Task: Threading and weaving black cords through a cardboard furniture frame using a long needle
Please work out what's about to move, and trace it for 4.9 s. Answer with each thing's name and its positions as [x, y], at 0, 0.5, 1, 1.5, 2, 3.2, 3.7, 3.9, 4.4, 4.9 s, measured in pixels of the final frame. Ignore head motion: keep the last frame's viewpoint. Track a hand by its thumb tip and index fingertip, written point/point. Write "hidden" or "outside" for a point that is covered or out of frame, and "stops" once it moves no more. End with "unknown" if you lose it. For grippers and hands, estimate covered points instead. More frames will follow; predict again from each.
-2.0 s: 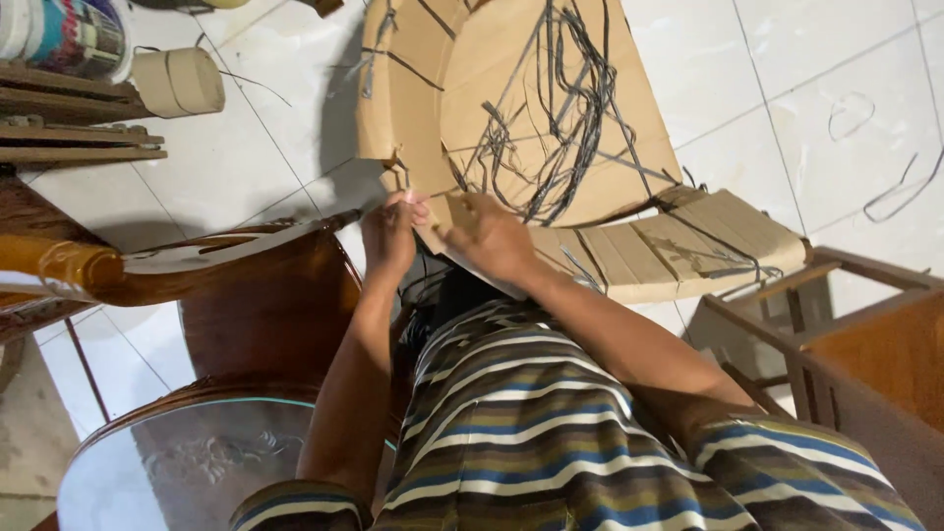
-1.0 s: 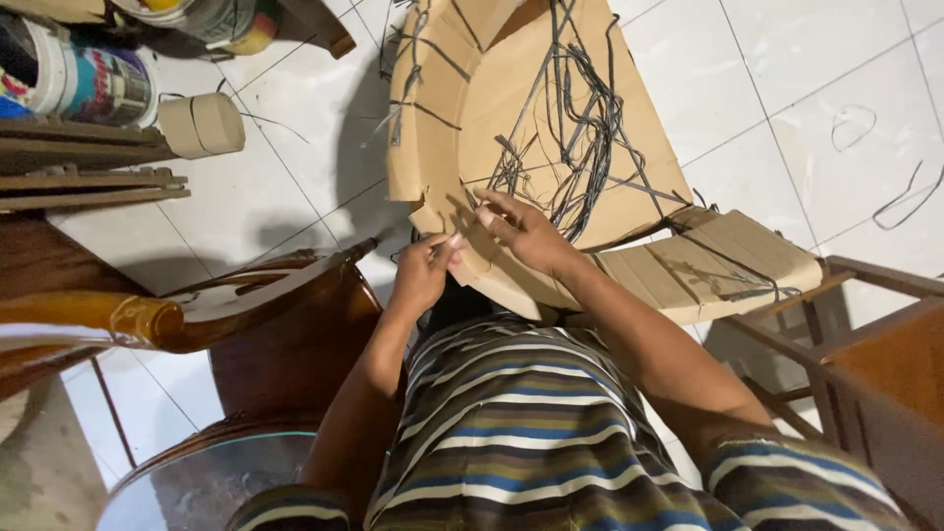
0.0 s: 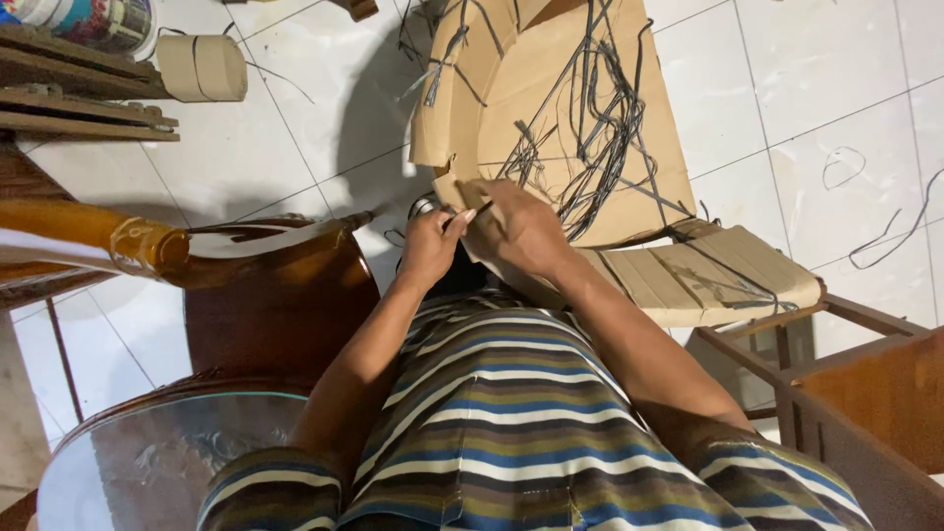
black plastic cord: [478, 211] [451, 219] [460, 227] [462, 217] [463, 229] [445, 225] [458, 227] [470, 220] [483, 218] [491, 220]
left hand: [465, 217]/[464, 235] [452, 205]/[454, 225] [441, 205]/[440, 180] [466, 235]/[454, 236] [444, 240]/[429, 251] [430, 228]/[438, 243] [447, 239]/[454, 252] [445, 239]/[449, 256] [450, 226]/[452, 241] [471, 224]/[478, 215]
right hand: [490, 223]/[478, 190] [468, 239]/[461, 225] [472, 237]/[472, 237] [462, 231]/[471, 234] [489, 215]/[493, 216] [465, 227]/[466, 233] [487, 211]/[490, 214] [512, 201]/[519, 203] [518, 219]/[523, 223] [517, 223]/[521, 229]

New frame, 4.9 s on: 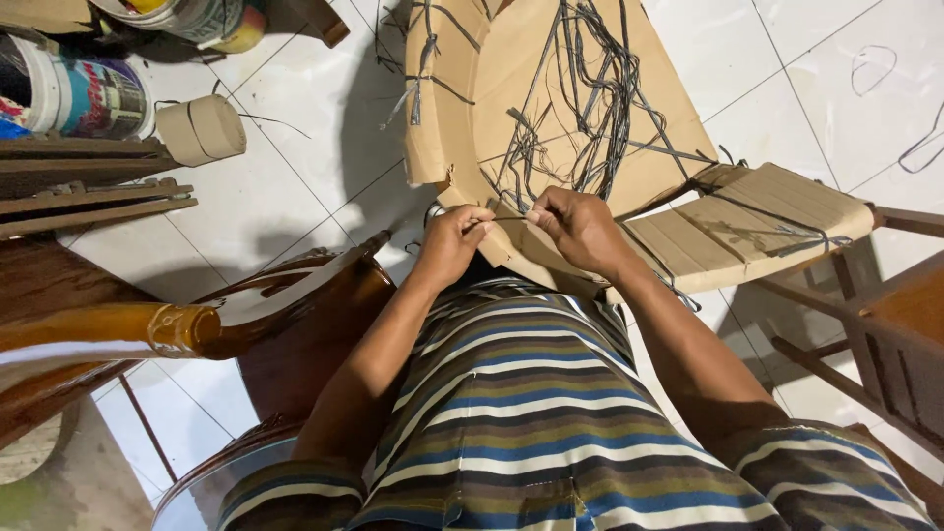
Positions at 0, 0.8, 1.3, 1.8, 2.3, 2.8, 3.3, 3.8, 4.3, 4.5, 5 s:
black plastic cord: [506, 218] [486, 215] [477, 205] [482, 219] stops
left hand: [487, 226]/[492, 215] [494, 221]/[494, 220] [476, 219]/[464, 194] [483, 233]/[469, 198] [478, 230]/[472, 205] [488, 233]/[478, 222] [482, 224]/[479, 228] [479, 239]/[474, 243] [500, 247]/[479, 244] [510, 230]/[498, 234] [503, 226]/[482, 232]
right hand: [533, 217]/[539, 222] [492, 214]/[489, 221] [486, 221]/[489, 221] [491, 219]/[489, 216] [491, 231]/[497, 221] [488, 224]/[488, 229] [491, 223]/[491, 224] [491, 208]/[497, 216] [513, 278]/[517, 238] [521, 283]/[524, 239] [556, 247]/[536, 226]

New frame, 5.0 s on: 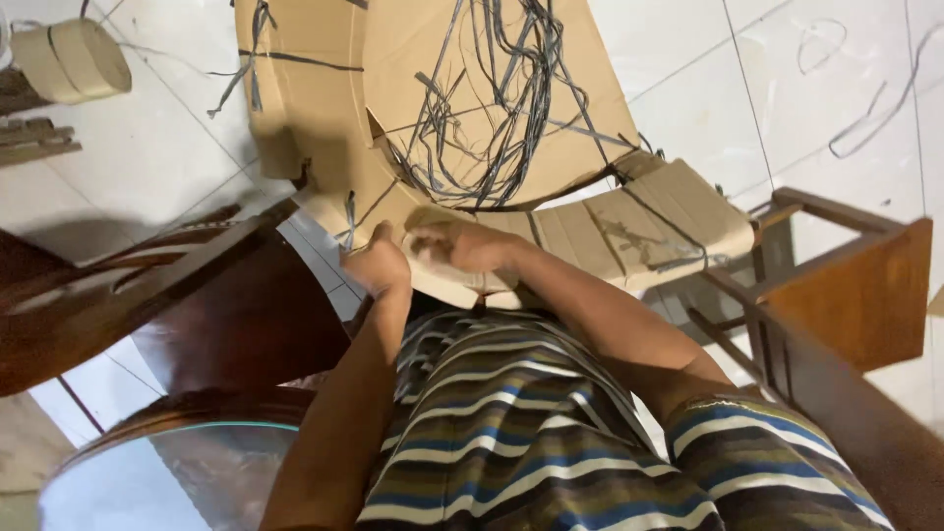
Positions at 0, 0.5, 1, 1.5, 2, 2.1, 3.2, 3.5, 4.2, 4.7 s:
black plastic cord: hidden hidden [507, 123] [581, 152] [481, 270] [469, 240] [490, 256] [477, 260] [439, 255] [465, 288]
left hand: [387, 225]/[365, 230] [376, 236]/[373, 249] [387, 233]/[365, 237] [383, 234]/[353, 242] [458, 160]/[486, 155] [413, 127]/[441, 131] [480, 284]/[475, 298] [467, 286]/[469, 301] [437, 270]/[459, 273] [455, 295]/[443, 253]
right hand: [425, 263]/[413, 234] [503, 173]/[500, 161] [507, 141]/[493, 127] [671, 150]/[615, 138] [499, 371]/[499, 371] [517, 343]/[514, 345] [527, 242]/[504, 243] [504, 221]/[481, 236] [584, 217]/[608, 166] [480, 287]/[470, 292]

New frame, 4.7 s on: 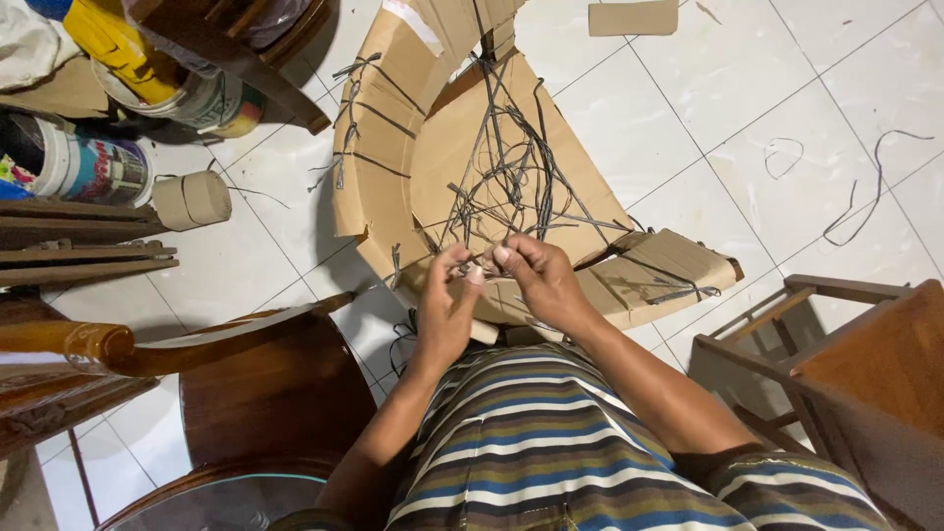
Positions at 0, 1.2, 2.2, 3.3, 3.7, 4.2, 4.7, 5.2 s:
black plastic cord: [485, 267] [497, 284] [526, 289] [503, 321] [500, 292] [500, 284] [428, 334] [447, 320]
left hand: [478, 271]/[469, 250] [487, 301]/[484, 319] [507, 333]/[495, 333] [444, 295]/[416, 312] [435, 312]/[441, 305] [447, 305]/[451, 306] [402, 359]/[416, 358] [431, 320]/[441, 322]
right hand: [496, 260]/[489, 267] [509, 283]/[517, 284] [537, 303]/[536, 299] [470, 295]/[478, 296] [484, 272]/[483, 285] [470, 277]/[477, 278] [483, 251]/[491, 257] [466, 317]/[448, 303]

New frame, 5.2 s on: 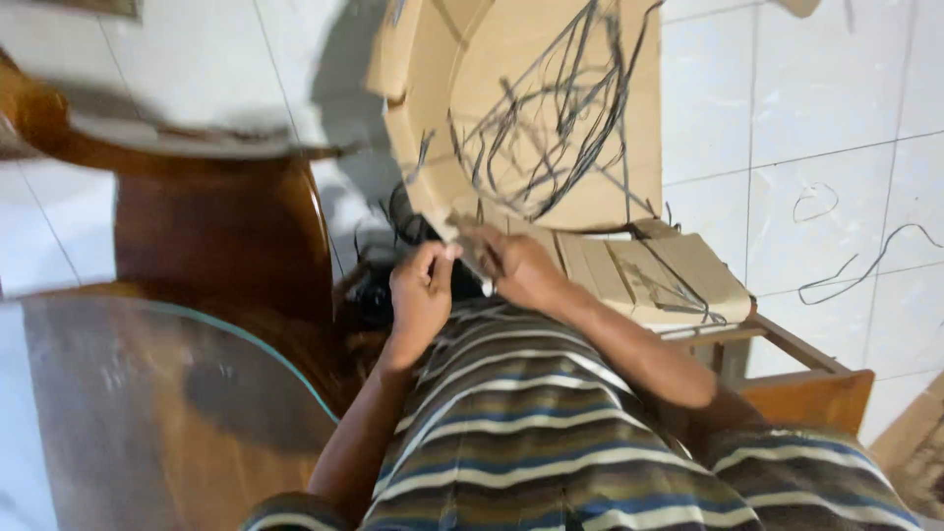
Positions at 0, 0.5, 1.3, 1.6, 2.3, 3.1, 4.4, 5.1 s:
black plastic cord: [463, 255] [462, 235] [475, 221] [417, 245] [462, 219] [479, 229] [435, 236] [444, 246]
left hand: [447, 249]/[457, 255] [455, 224]/[468, 222] [455, 228]/[461, 246] [454, 232]/[464, 246] [450, 220]/[457, 255] [448, 235]/[454, 235] [427, 221]/[431, 221] [424, 229]/[416, 218]
right hand: [483, 259]/[470, 236] [453, 244]/[464, 257] [506, 250]/[497, 222] [420, 267]/[407, 247] [476, 224]/[486, 231] [513, 223]/[518, 238] [460, 250]/[454, 238] [458, 254]/[462, 256]

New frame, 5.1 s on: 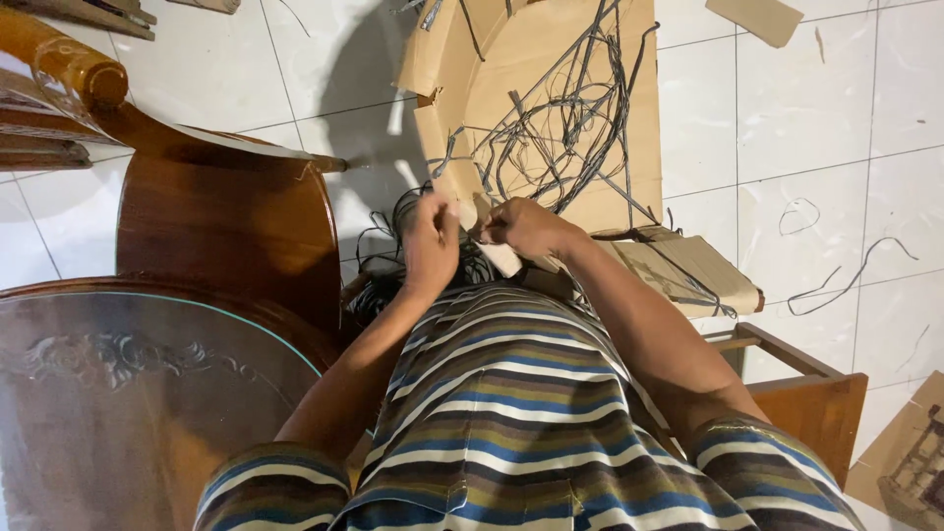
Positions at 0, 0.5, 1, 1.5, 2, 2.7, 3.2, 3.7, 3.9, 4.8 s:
black plastic cord: [474, 232] [483, 233] [484, 220] [488, 219] [488, 218] [478, 228] [490, 220] [505, 228] [506, 229] [524, 214]
left hand: [455, 214]/[447, 204] [479, 242]/[467, 247] [452, 256]/[448, 267] [456, 222]/[450, 241] [456, 238]/[454, 254] [426, 270]/[423, 280] [476, 260]/[450, 234] [458, 240]/[465, 253] [457, 238]/[466, 248] [460, 249]/[460, 264]
right hand: [487, 239]/[489, 243] [492, 228]/[491, 233] [530, 217]/[527, 213] [533, 194]/[530, 207] [536, 197]/[533, 210] [538, 197]/[537, 209] [528, 192]/[525, 208] [567, 232]/[571, 228] [568, 229]/[568, 236] [607, 178]/[612, 196]

